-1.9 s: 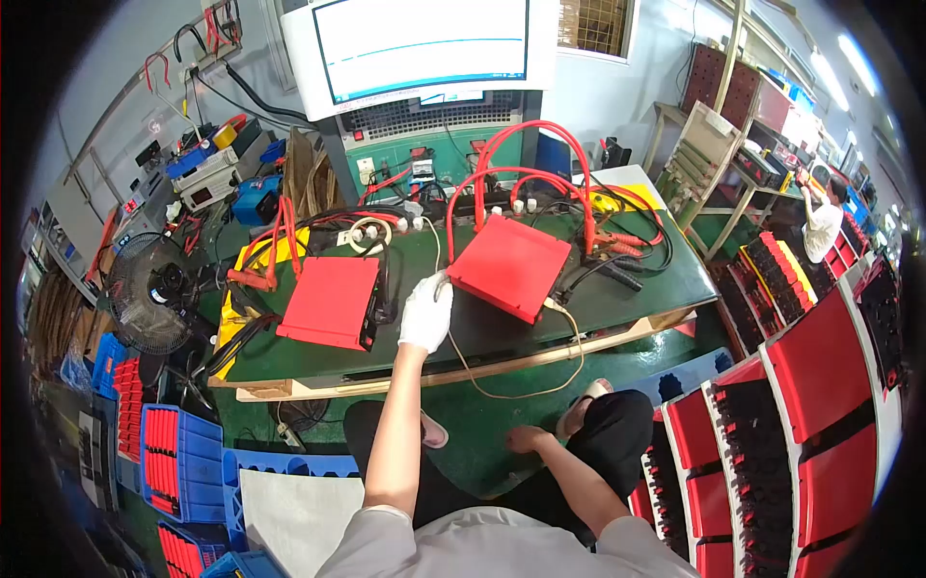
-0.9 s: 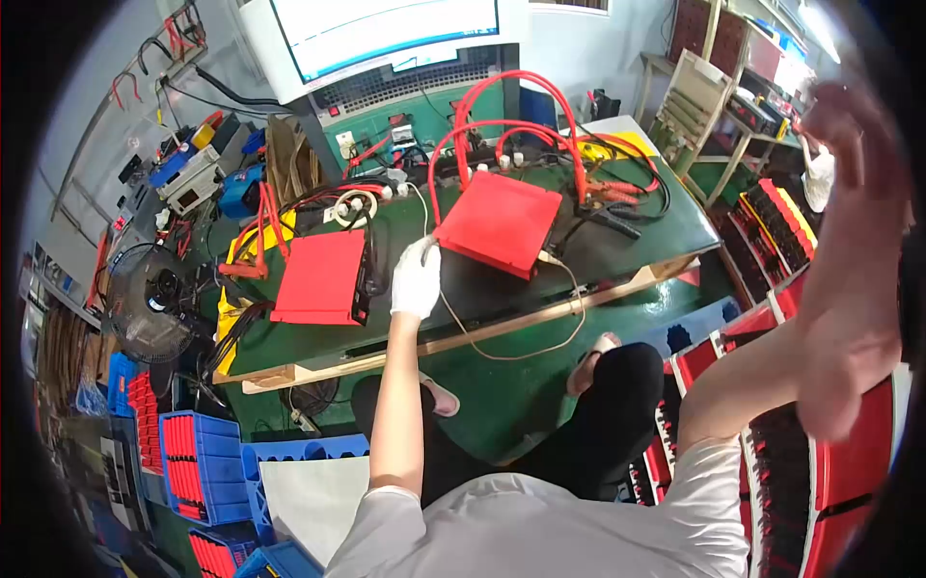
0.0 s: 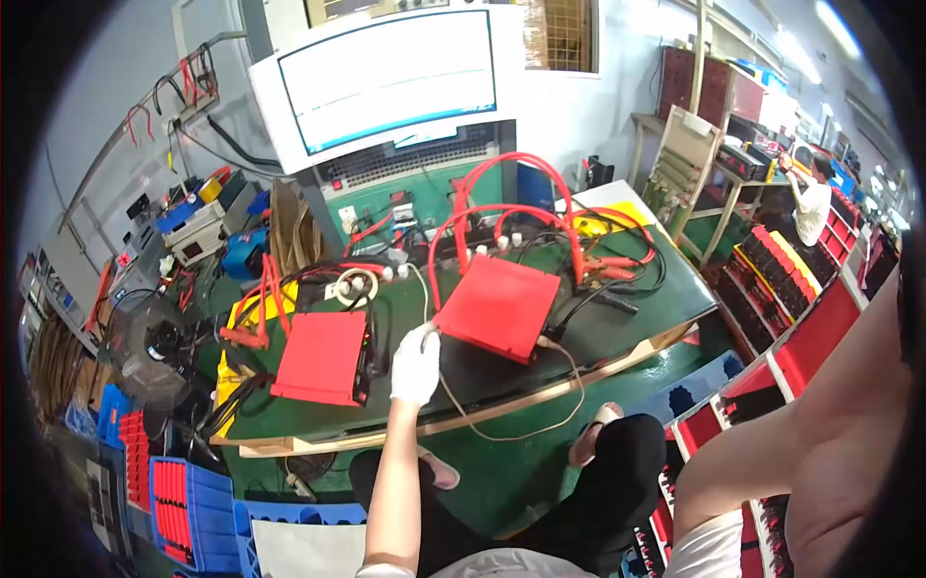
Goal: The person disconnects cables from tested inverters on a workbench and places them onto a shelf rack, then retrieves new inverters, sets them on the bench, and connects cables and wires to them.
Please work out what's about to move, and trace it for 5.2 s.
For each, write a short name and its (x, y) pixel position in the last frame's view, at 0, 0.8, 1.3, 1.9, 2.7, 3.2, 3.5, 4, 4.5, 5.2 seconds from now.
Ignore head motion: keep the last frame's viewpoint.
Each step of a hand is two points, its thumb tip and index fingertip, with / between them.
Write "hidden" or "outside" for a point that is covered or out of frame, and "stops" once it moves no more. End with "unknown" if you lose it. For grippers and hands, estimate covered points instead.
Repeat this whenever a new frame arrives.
left hand: (433, 335)/(431, 327) (431, 332)/(431, 325) (430, 334)/(429, 324) (426, 329)/(425, 327) (435, 334)/(433, 330) (436, 334)/(433, 330) (451, 364)/(434, 345) (433, 357)/(428, 356) (426, 347)/(422, 343) (434, 367)/(427, 355)

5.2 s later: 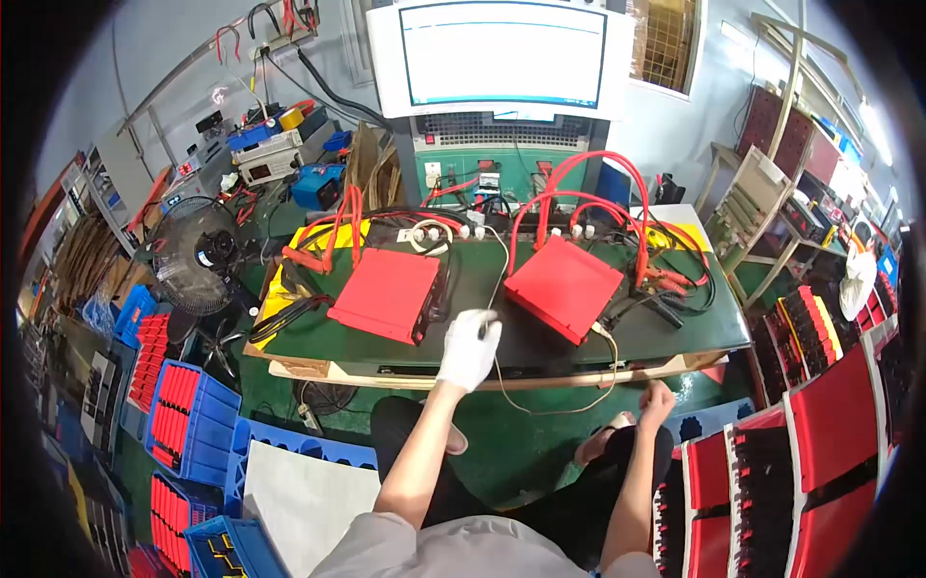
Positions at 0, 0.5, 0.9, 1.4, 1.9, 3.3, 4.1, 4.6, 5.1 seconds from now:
red inverter: (386, 295) (386, 295) (389, 297) (396, 308) (397, 307) (401, 306) (404, 306) (406, 308) (393, 329)
thick red cable with clamp: (353, 189) (353, 189) (353, 189) (353, 189) (353, 189) (364, 197) (395, 219) stops
thick black cable with clamp: (278, 319) (278, 319) (278, 319) (278, 319) (278, 319) (278, 319) (281, 347) (275, 353) (275, 353)
black power cord with plug: (449, 282) (449, 282) (451, 280) (484, 246) (486, 268) stops
left hand: (496, 327)/(491, 315) (319, 308)/(315, 304) (331, 309)/(334, 306) (340, 327)/(342, 332) (349, 304)/(350, 299) (345, 279)/(343, 273) (340, 339)/(333, 326) (320, 333)/(343, 345) (328, 319)/(309, 306)
right hand: (656, 380)/(647, 396) (463, 311)/(473, 295) (438, 305)/(442, 307) (474, 285)/(486, 250) (408, 352)/(402, 333) (416, 353)/(402, 333) (418, 354)/(404, 332) (411, 352)/(405, 333) (444, 335)/(445, 321)

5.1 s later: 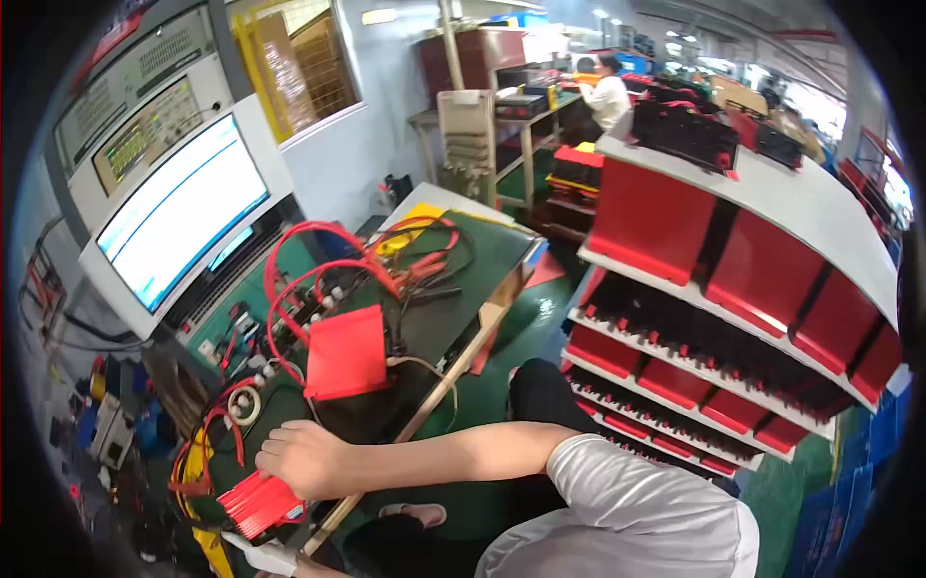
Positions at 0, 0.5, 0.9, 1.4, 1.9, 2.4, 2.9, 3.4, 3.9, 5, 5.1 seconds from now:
red inverter: (263, 500) (796, 138) (844, 160) (819, 170) (812, 193) hidden hidden hidden hidden hidden hidden
left hand: (239, 528)/(223, 530) (265, 446)/(296, 464) (265, 446)/(295, 462) (266, 445)/(296, 463) (267, 445)/(297, 463) (308, 503)/(333, 507) outside outside outside outside outside
right hand: (284, 478)/(273, 469) (875, 204)/(868, 170) (885, 179)/(873, 182) (855, 185)/(850, 192) (878, 166)/(869, 155) (512, 424)/(505, 422) (477, 499)/(479, 496) (486, 507)/(487, 503) (496, 499)/(497, 493) (457, 499)/(453, 498) (442, 505)/(437, 506)

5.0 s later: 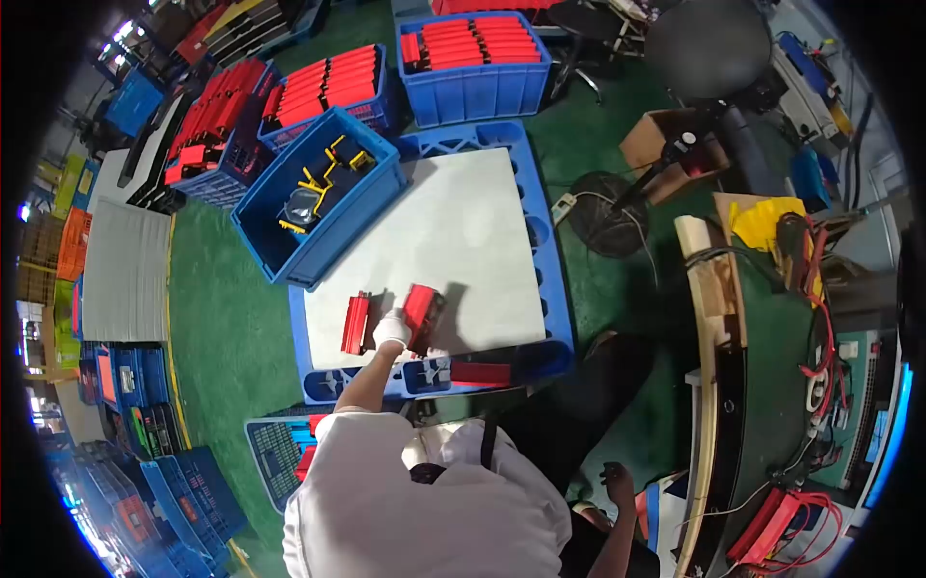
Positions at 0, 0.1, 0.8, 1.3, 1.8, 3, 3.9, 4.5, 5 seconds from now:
red inverter: (421, 316) (455, 310) (801, 486) (810, 460) (793, 422) stops
thick red cable with clamp: (825, 311) (825, 311) (825, 311) (825, 311) (818, 311) (857, 296) (862, 303) (868, 314) (868, 314)
left hand: (402, 318)/(400, 315) (430, 306)/(431, 300) (780, 430)/(793, 430) (788, 451)/(789, 442) (799, 358)/(798, 354) (799, 340)/(793, 332) (799, 351)/(798, 345) (801, 347)/(797, 336) (705, 360)/(696, 361)
right hand: (605, 472)/(606, 465) (615, 464)/(616, 456) (759, 507)/(762, 498) (832, 484)/(829, 474) (814, 368)/(815, 376) (829, 353)/(836, 355) (827, 354)/(832, 355) (813, 408)/(822, 402) (774, 476)/(773, 472)

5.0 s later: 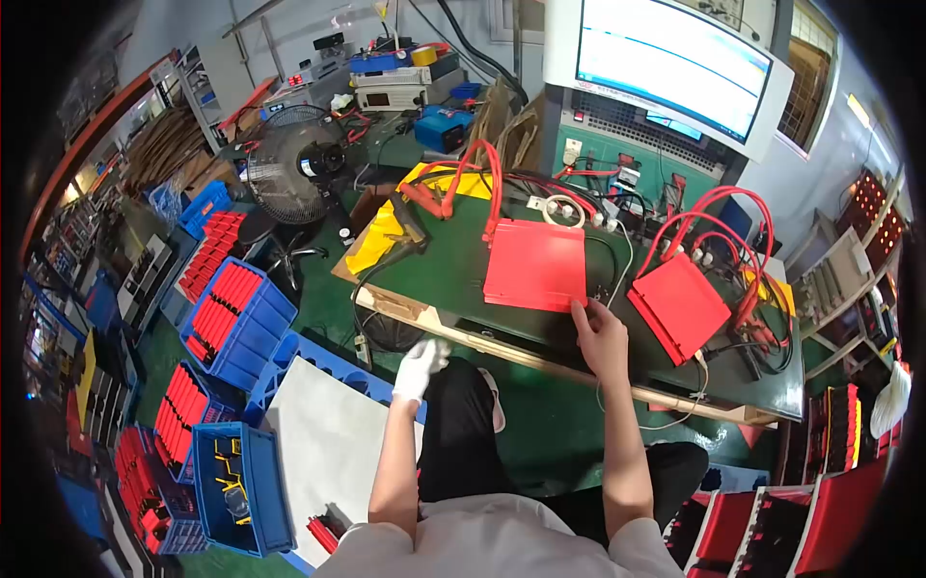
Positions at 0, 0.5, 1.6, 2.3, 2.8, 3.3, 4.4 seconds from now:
thick black cable with clamp: (354, 308) (362, 319) (403, 257) (417, 234) (417, 239) stops
left hand: (433, 341)/(443, 345) (406, 353)/(410, 347) (441, 257)/(444, 243) (473, 279)/(472, 276) (475, 281)/(472, 273) (473, 276)/(473, 278) (475, 286)/(475, 278)
right hand: (575, 307)/(590, 301) (575, 301)/(585, 306) (472, 272)/(490, 259) (479, 259)/(490, 259) (480, 268)/(487, 264) stops

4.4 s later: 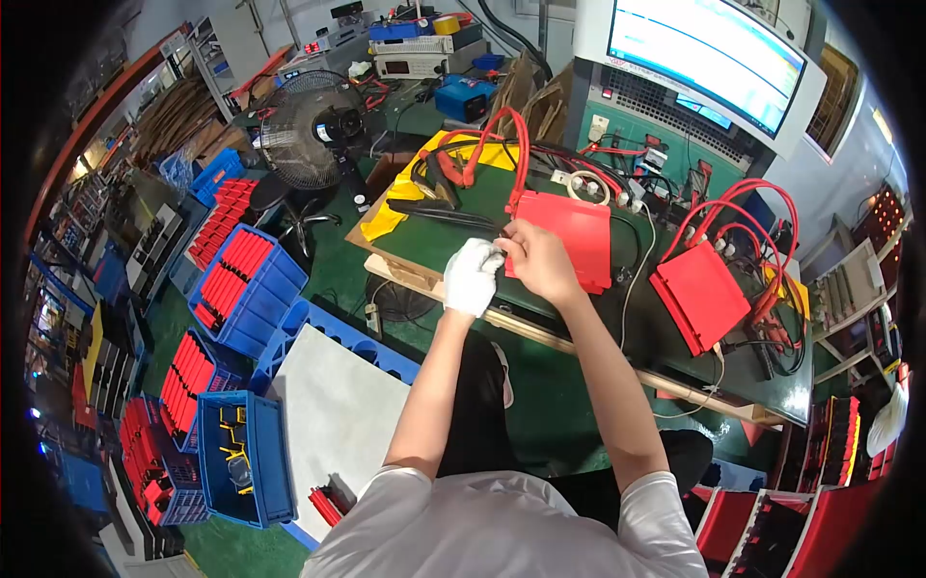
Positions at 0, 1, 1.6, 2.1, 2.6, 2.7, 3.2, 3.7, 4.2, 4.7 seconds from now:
red inverter: (567, 238) (556, 232) (547, 230) stops
thick black cable with clamp: (438, 214) (419, 214) stops
black power cord with plug: (638, 240) (635, 246) (614, 241) (609, 239) (614, 240) stops
thin beige cable: (624, 332) (624, 332) (624, 332) (624, 332) (624, 332) (624, 332) (623, 390) (625, 391) (593, 386) (554, 361)
left hand: (496, 259)/(497, 250) (564, 274)/(563, 262) (543, 268)/(529, 246) (535, 267)/(529, 250) (537, 265)/(527, 248) (535, 267)/(526, 250) (531, 273)/(528, 250) (532, 274)/(527, 252) (551, 287)/(534, 260) (550, 288)/(537, 258)
right hand: (502, 241)/(510, 235) (613, 270)/(633, 274) (597, 279)/(614, 261) (591, 271)/(608, 262) (582, 281)/(599, 266) (597, 291)/(614, 271) (727, 355)/(728, 353) (725, 363)/(724, 349) (612, 309)/(619, 311) (582, 289)/(585, 289)

